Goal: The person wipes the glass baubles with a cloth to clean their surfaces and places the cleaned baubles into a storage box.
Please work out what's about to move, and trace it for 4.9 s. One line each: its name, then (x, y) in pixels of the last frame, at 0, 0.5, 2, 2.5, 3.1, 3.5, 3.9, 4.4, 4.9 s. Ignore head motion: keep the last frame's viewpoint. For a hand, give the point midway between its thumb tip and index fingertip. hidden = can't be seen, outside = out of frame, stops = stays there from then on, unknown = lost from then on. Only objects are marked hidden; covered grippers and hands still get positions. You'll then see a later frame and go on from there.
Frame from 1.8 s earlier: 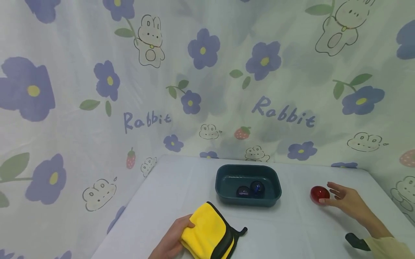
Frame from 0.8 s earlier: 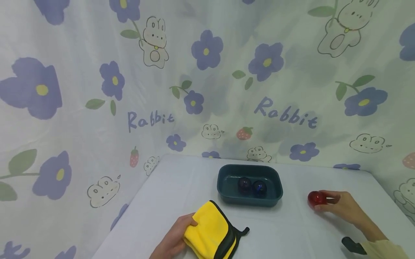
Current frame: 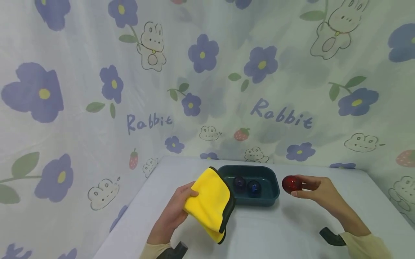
yellow cloth with black trim: (211, 201) (226, 183) (238, 186) (240, 190) (238, 191) (237, 189) (240, 182) (239, 177) (234, 192)
red glass ball: (291, 184) (270, 174) (248, 182) (250, 176) (252, 172) (252, 174) (251, 179) (245, 185) (243, 183)
left hand: (195, 189) (209, 170) (233, 173) (234, 176) (232, 176) (230, 175) (233, 176) (233, 175) (230, 175)
right hand: (288, 185) (266, 174) (242, 182) (245, 176) (248, 173) (247, 174) (242, 181) (236, 187) (237, 185)

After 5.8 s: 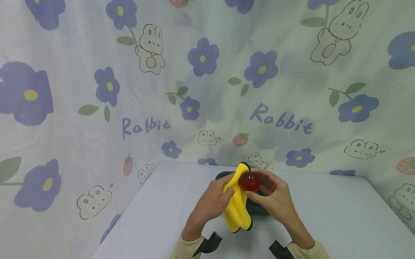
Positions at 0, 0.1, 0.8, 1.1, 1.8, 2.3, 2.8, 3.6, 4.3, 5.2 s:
red glass ball: (249, 182) (250, 181) (253, 183) (250, 187) (244, 192) (247, 186) (250, 182) (250, 184) (242, 193) (247, 184)
right hand: (243, 183) (244, 182) (245, 184) (240, 190) (237, 193) (241, 187) (244, 183) (242, 185) (234, 196) (241, 185)

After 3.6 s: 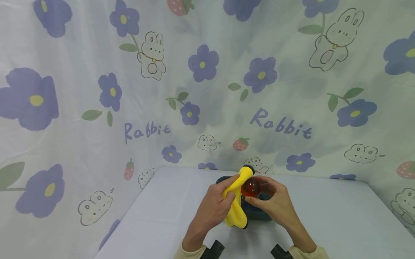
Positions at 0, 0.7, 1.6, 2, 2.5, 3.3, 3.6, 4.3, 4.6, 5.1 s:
red glass ball: (250, 188) (243, 197) (247, 188) (250, 185) (250, 186) (245, 194) (243, 196) (247, 188) (250, 185) (251, 186)
right hand: (242, 189) (235, 200) (242, 189) (245, 186) (244, 187) (237, 196) (236, 197) (242, 189) stops

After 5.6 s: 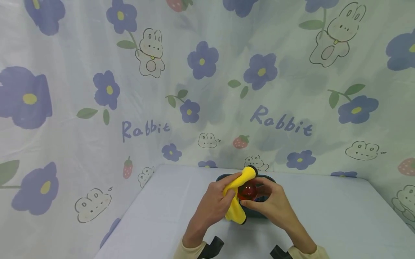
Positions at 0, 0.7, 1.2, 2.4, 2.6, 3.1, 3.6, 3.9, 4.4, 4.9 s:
red glass ball: (248, 191) (244, 191) (249, 185) (248, 187) (246, 190) (243, 194) (244, 190) (245, 187) (252, 182) (251, 182)
right hand: (238, 192) (238, 193) (243, 186) (241, 189) (239, 192) (235, 196) (238, 191) (240, 187) (246, 183) (246, 183)

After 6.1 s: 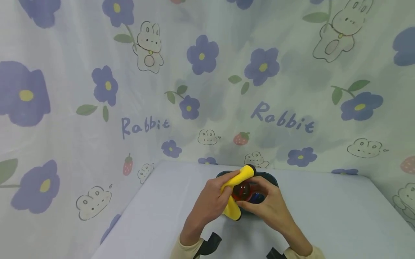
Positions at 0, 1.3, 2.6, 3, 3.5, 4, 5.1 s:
yellow cloth with black trim: (231, 196) (238, 205) (230, 199) (232, 203) (235, 202) (234, 199) (228, 203)
red glass ball: (243, 191) (253, 180) (241, 193) (244, 189) (251, 183) (251, 182) (240, 194)
right hand: (234, 192) (248, 182) (233, 194) (238, 190) (243, 184) (244, 183) (231, 196)

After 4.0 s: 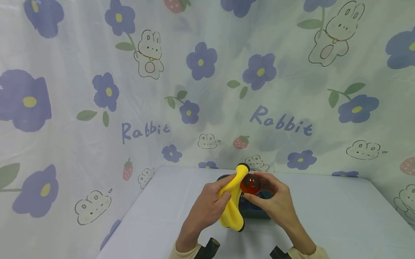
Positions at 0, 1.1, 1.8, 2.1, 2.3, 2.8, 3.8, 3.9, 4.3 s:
yellow cloth with black trim: (233, 201) (228, 205) (230, 207) (231, 205) (231, 203) (229, 202) (226, 211) (226, 213) (229, 219)
red glass ball: (250, 184) (239, 196) (244, 189) (248, 186) (247, 188) (240, 196) (238, 194) (239, 193) (244, 195)
left hand: (227, 184) (227, 183) (227, 185) (226, 186) (226, 186) (227, 185) (225, 186) (224, 187) (223, 195)
right hand: (243, 185) (230, 198) (238, 189) (240, 187) (238, 188) (230, 198) (232, 195) (233, 194) (237, 196)

